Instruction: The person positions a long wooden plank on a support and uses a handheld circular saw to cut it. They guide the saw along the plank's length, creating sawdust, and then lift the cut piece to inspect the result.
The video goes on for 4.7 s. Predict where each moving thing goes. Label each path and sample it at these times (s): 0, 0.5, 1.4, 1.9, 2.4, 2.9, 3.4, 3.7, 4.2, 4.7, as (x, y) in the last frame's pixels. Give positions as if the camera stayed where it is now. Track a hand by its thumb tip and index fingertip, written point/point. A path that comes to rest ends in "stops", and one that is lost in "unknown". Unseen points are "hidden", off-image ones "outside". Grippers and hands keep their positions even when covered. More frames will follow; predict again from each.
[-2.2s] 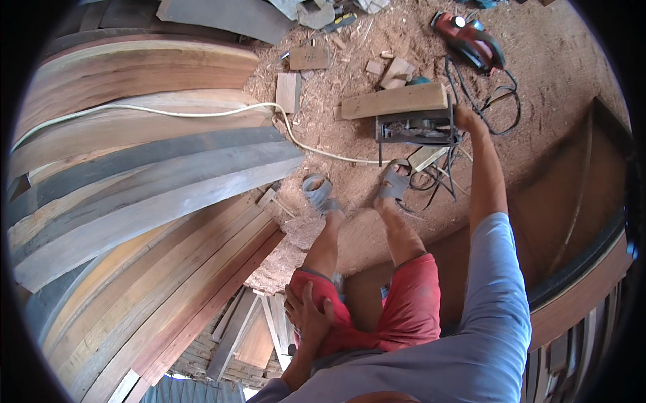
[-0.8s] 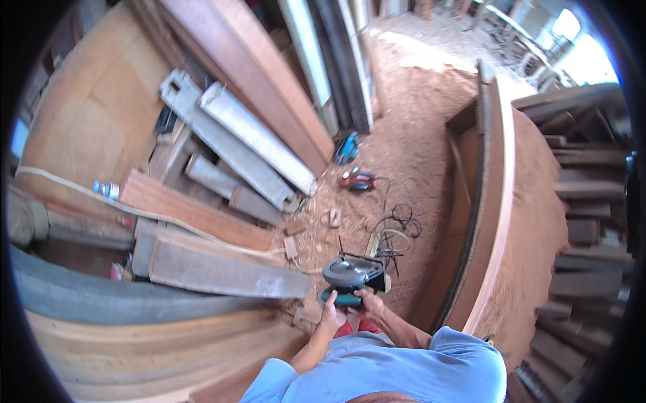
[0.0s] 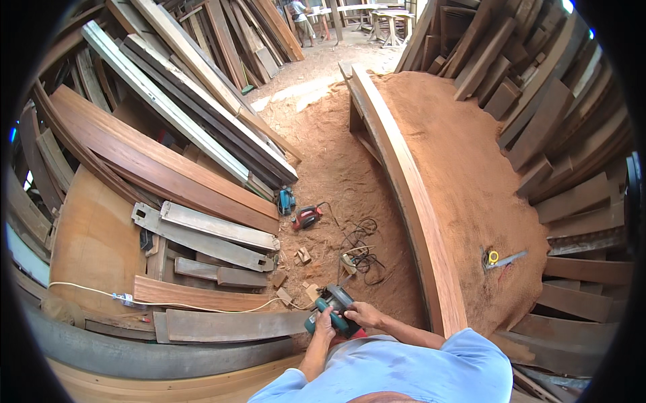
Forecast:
green circular saw with wooden guide: (334, 310) (381, 330) (386, 326) (399, 329) (482, 363) (490, 372) (466, 351) (456, 355) (467, 385) outside
black saw power cord: (363, 262) (363, 262) (363, 262) (366, 275) (373, 321) (343, 335) (267, 321) (293, 346) (361, 375) (432, 390)
left hand: (330, 307)/(330, 306) (365, 316)/(378, 319) (360, 300)/(361, 308) (362, 337)/(364, 330) (338, 301)/(335, 303) (289, 317)/(297, 311) (143, 305)/(146, 293) (250, 319)/(255, 318) (354, 366)/(346, 356) (424, 394)/(421, 382)
right hand: (345, 314)/(347, 314) (369, 321)/(374, 328) (375, 332)/(374, 331) (394, 344)/(396, 338) (477, 372)/(480, 366) (494, 381)/(496, 375) (476, 359)/(476, 352) (463, 363)/(463, 357) (464, 399)/(466, 391) outside

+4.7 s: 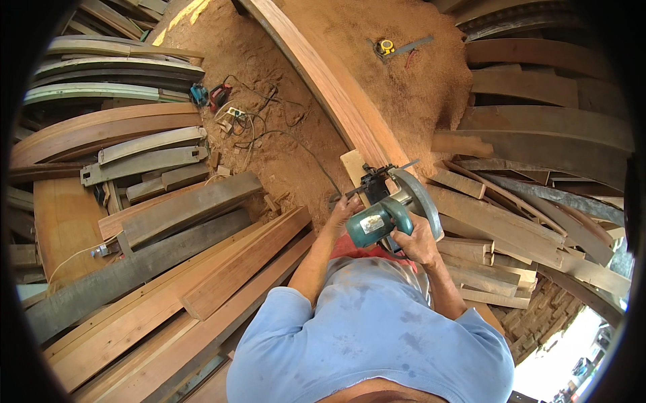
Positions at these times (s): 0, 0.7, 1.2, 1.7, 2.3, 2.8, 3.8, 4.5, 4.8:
green circular saw with wooden guide: (387, 209) (389, 215) (389, 214) (387, 214) (388, 215) (386, 214) (381, 206) (381, 198) (380, 197)
left hand: (356, 198)/(358, 192) (357, 194)/(350, 192) (367, 185)/(365, 179) (359, 201)/(357, 207) (369, 201)/(366, 197) (368, 199)/(362, 212) (363, 191)/(359, 206) (364, 185)/(360, 187) (363, 183)/(358, 184)
right hand: (395, 232)/(393, 226) (394, 241)/(394, 232) (391, 240)/(393, 231) (390, 241)/(391, 232) (390, 239)/(394, 229) (390, 237)/(393, 228) (384, 227)/(387, 217) (383, 221)/(384, 214) (382, 218)/(382, 209)

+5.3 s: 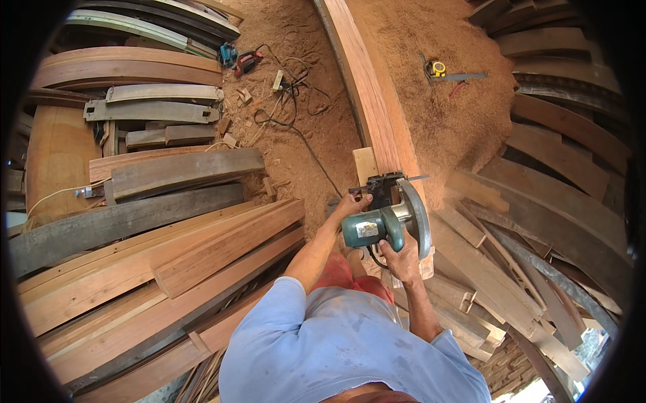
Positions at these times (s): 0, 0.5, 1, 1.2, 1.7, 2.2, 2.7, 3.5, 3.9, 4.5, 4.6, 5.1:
green circular saw with wooden guide: (385, 217) (385, 212) (384, 207) (384, 205) (382, 200) (381, 196) (382, 188) (378, 180) (376, 175) (378, 164) stops
left hand: (373, 195)/(368, 198) (373, 192)/(367, 194) (371, 187)/(365, 191) (372, 185)/(365, 188) (370, 182)/(366, 181) (368, 177)/(364, 178) (369, 171)/(365, 170) (366, 162)/(364, 163) (365, 157)/(364, 159) (358, 166)/(364, 162) (360, 185)/(364, 176) (370, 178)/(366, 170)
right hand: (383, 242)/(385, 233) (383, 238)/(384, 231) (382, 231)/(384, 224) (382, 229)/(383, 222) (381, 225)/(381, 215) (380, 220)/(381, 211) (379, 212)/(380, 203) (376, 200)/(378, 193) (375, 194)/(376, 189) (374, 184)/(374, 177) (374, 178)/(373, 171) (375, 173)/(376, 165)

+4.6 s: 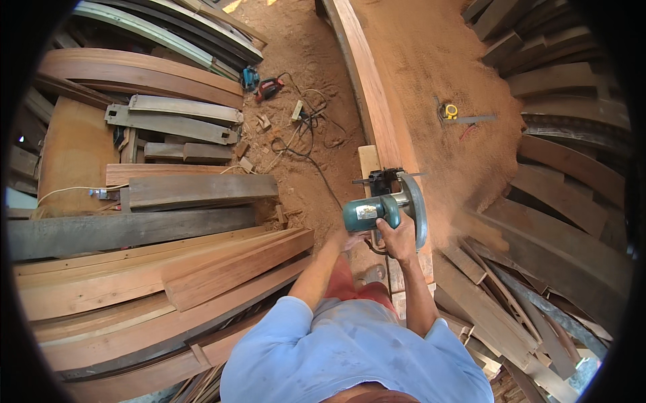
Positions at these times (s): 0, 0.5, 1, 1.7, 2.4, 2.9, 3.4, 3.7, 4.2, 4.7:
green circular saw with wooden guide: (385, 207) (387, 203) (386, 199) (384, 192) (383, 182) (382, 175) (379, 168) (378, 165) (378, 160) (375, 154)
left hand: (368, 224)/(372, 215) (378, 217)/(375, 209) (376, 216)/(373, 210) (372, 209)/(370, 204) (372, 200)/(369, 197) (372, 195)/(368, 192) (369, 190)/(366, 184) (368, 187)/(366, 183) (364, 182)/(366, 179) (366, 179)/(363, 176)
right hand: (380, 221)/(381, 214) (383, 216)/(384, 208) (382, 212)/(384, 209) (380, 202)/(381, 196) (376, 190)/(377, 185) (374, 184)/(375, 177) (373, 175)/(374, 170) (372, 171)/(373, 165) (370, 163)/(371, 158) (368, 156)/(369, 151)

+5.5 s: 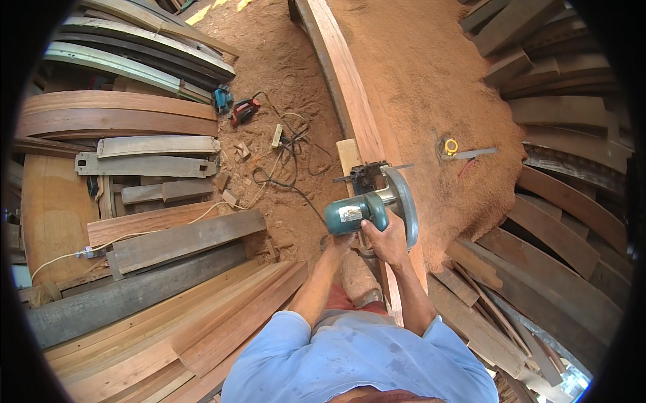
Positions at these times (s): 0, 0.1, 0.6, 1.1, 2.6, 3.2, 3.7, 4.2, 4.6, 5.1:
green circular saw with wooden guide: (368, 204) (368, 202) (366, 194) (366, 187) (366, 173) (366, 163) (363, 156) (361, 150) (359, 145) (356, 140)
left hand: (358, 225)/(355, 219) (358, 224)/(354, 219) (359, 213)/(355, 207) (360, 207)/(356, 201) (361, 191)/(355, 183) (361, 181)/(358, 175) (359, 174)/(355, 169) (357, 170)/(354, 165) (355, 167)/(352, 162) (353, 162)/(351, 157)
right hand: (364, 222)/(365, 212) (364, 221)/(364, 211) (362, 210)/(362, 203) (361, 201)/(362, 192) (362, 183)/(364, 181) (365, 173)/(364, 169) (360, 164)/(361, 161) (356, 152)/(360, 155) (355, 146)/(358, 148) (353, 140)/(356, 141)

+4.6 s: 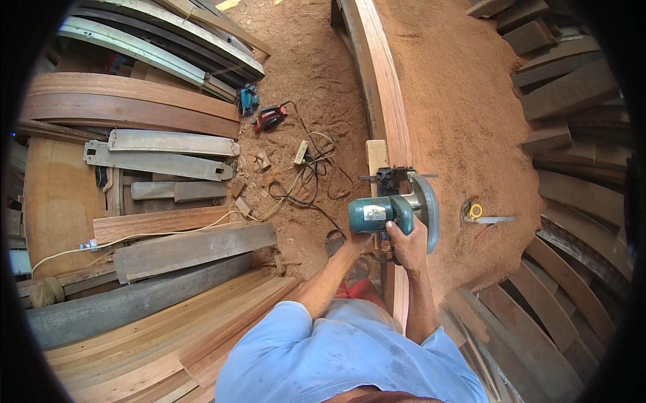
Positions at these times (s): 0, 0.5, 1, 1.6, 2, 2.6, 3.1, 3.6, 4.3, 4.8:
green circular saw with wooden guide: (391, 207) (389, 200) (390, 193) (390, 185) (389, 179) (389, 170) (389, 160) stops
left hand: (380, 220)/(378, 214) (379, 214)/(378, 208) (379, 208)/(377, 201) (381, 201)/(376, 192) (381, 194)/(376, 185) (381, 185)/(377, 176) (381, 175)/(378, 168) (387, 168)/(383, 160) (381, 164)/(379, 158) (378, 175)/(376, 169)
right hand: (389, 221)/(392, 221) (389, 213)/(391, 213) (389, 205)/(391, 207) (388, 193)/(391, 195) (387, 185)/(389, 186) (388, 177)/(388, 172) (388, 167)/(388, 162) (392, 161)/(392, 157) (388, 158)/(387, 156) (387, 161)/(388, 157)

